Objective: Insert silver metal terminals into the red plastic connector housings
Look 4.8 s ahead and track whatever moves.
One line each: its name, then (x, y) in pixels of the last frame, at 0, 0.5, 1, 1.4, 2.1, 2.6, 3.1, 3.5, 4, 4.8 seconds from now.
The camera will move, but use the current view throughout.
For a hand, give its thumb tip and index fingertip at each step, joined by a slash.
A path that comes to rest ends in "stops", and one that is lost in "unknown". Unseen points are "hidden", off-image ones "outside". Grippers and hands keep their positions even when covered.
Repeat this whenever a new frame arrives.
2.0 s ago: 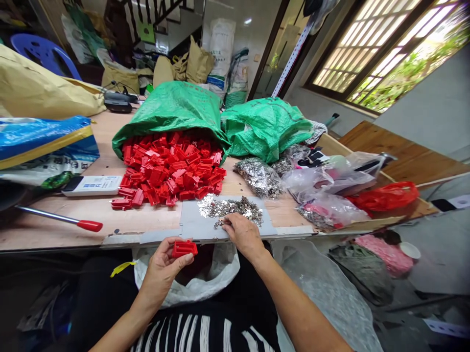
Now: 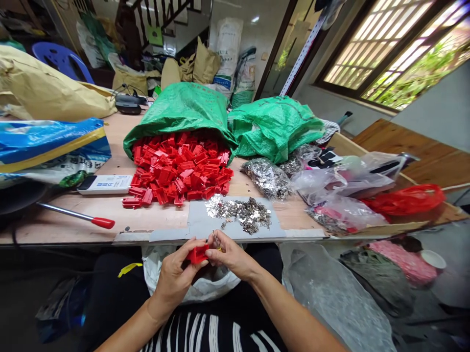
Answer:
red plastic connector housing: (200, 254) (193, 249) (188, 241) (180, 236) (189, 232) (188, 230) (192, 229) (193, 229) (194, 230) (194, 239)
thin metal pin tool: (215, 240) hidden hidden hidden hidden (210, 228) (202, 235) (201, 234) (201, 234) hidden
left hand: (203, 259)/(205, 244) (198, 255)/(196, 241) (193, 245)/(190, 234) (187, 237)/(183, 225) (190, 233)/(189, 217) (194, 235)/(189, 218) (196, 234)/(197, 215) (198, 236)/(199, 218) (200, 236)/(199, 224) (189, 230)/(192, 232)
right hand: (206, 251)/(211, 246) (206, 246)/(211, 241) (205, 202)/(209, 200) (209, 205)/(209, 205) (204, 239)/(197, 242) (208, 232)/(201, 225) (207, 236)/(203, 235) (207, 236)/(202, 236) (204, 235)/(200, 237) (204, 247)/(194, 232)

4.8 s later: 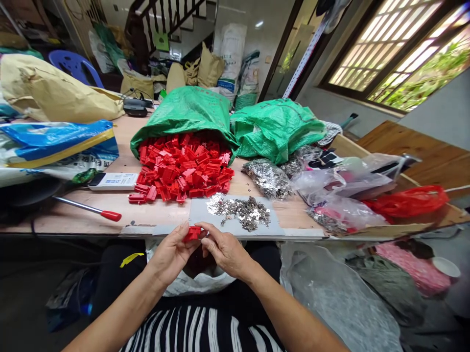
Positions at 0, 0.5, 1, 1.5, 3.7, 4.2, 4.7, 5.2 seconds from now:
red plastic connector housing: (194, 233) (193, 238) (192, 243) hidden hidden hidden hidden hidden
left hand: (190, 224)/(192, 227) (190, 227)/(196, 228) (191, 233)/(190, 241) (196, 244)/(197, 243) unknown
right hand: (203, 240)/(194, 226) (202, 239)/(195, 233) (202, 231)/(198, 237) (183, 205)/(182, 200) unknown

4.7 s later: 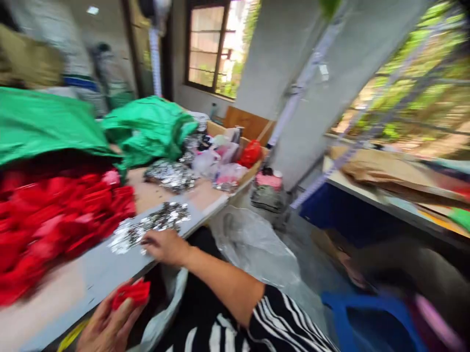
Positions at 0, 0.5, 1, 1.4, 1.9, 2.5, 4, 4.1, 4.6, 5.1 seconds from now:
red plastic connector housing: hidden (94, 292) (98, 300) (99, 301) (109, 314) (90, 323) (84, 300) (86, 302) (81, 300) (91, 291)
thin metal pin tool: hidden hidden hidden hidden (123, 277) (117, 284) (111, 275) (115, 269) (111, 273) (111, 285)
right hand: (139, 250)/(136, 247) (120, 272)/(122, 272) (116, 284)/(108, 290) (120, 277)/(117, 282) (111, 304)/(127, 285) (103, 313)/(115, 295) (91, 302)/(110, 282) (92, 297)/(111, 281) (116, 275)/(110, 277) (122, 278)/(114, 282)

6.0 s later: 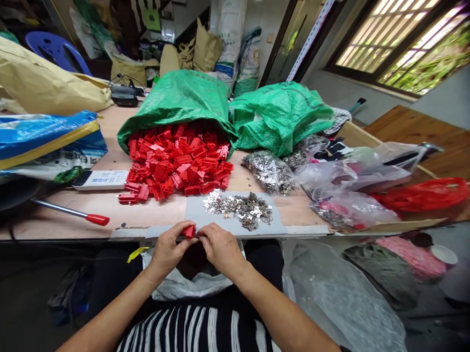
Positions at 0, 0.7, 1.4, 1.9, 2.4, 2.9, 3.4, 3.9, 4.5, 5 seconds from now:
red plastic connector housing: (189, 231) (189, 244) (189, 252) hidden hidden hidden hidden hidden hidden hidden
red plastic connector housing: hidden hidden hidden (193, 189) (189, 215) (190, 248) stops
silver metal terminal: hidden hidden hidden hidden hidden hidden (218, 220) (200, 242) (201, 241) hidden
left hand: (195, 238)/(195, 226) (183, 234)/(187, 238) (188, 240)/(188, 247) (192, 251)/(193, 249) (186, 241)/(184, 226) (192, 249)/(189, 241) (196, 254)/(190, 237) (195, 252)/(192, 235) (197, 253)/(195, 236) (196, 254)/(194, 238)
right hand: (202, 238)/(197, 236) (197, 250)/(189, 240) (203, 234)/(196, 236) (200, 196)/(197, 187) (195, 215)/(194, 215) (233, 218)/(231, 215) (220, 223)/(219, 222) (202, 243)/(199, 242) (206, 246)/(202, 246) (203, 246)/(197, 247)

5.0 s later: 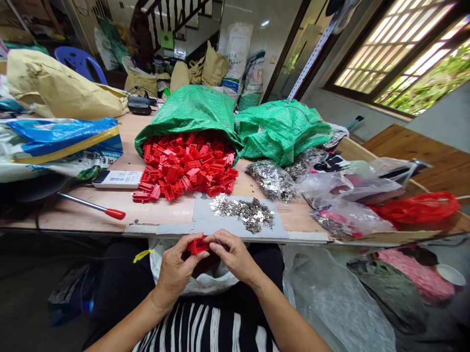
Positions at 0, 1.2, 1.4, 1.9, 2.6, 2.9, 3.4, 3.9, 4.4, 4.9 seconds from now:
red plastic connector housing: (198, 245) (201, 251) (197, 242) (192, 237) (193, 233) (195, 236) (200, 234) (204, 232) (198, 224) (199, 226)
thin metal pin tool: hidden (218, 239) hidden hidden hidden hidden (220, 235) (217, 230) (209, 231) (207, 231)
left hand: (204, 251)/(202, 236) (205, 257)/(205, 242) (201, 247)/(198, 235) (196, 240)/(192, 223) (193, 233)/(192, 217) (195, 234)/(194, 219) (200, 234)/(199, 220) (207, 239)/(207, 223) (203, 231)/(204, 218) (204, 232)/(205, 219)
right hand: (211, 243)/(205, 244) (212, 253)/(213, 245) (214, 227)/(214, 226) (219, 213)/(216, 213) (205, 237)/(203, 239) (205, 245)/(201, 246) (208, 243)/(210, 238) (207, 239)/(212, 236) (216, 234)/(213, 233) (212, 234)/(207, 233)

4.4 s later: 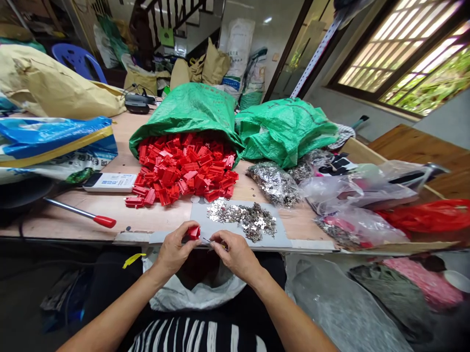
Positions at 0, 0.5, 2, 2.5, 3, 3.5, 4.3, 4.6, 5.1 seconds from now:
red plastic connector housing: (194, 232) (195, 234) (190, 241) (187, 252) (190, 253) hidden hidden hidden hidden
left hand: (199, 240)/(200, 226) (200, 240)/(202, 226) (200, 247)/(198, 236) (184, 241)/(187, 244) (188, 244)/(186, 254) (198, 264)/(199, 252) (198, 260)/(197, 248) (196, 258)/(194, 238) (190, 248)/(190, 229)
right hand: (213, 243)/(209, 242) (209, 243)/(204, 242) (213, 241)/(207, 237) (196, 259)/(187, 246) (201, 243)/(193, 249) (209, 208)/(205, 201) (220, 237)/(216, 234) (227, 221)/(224, 219) (226, 218)/(224, 217)

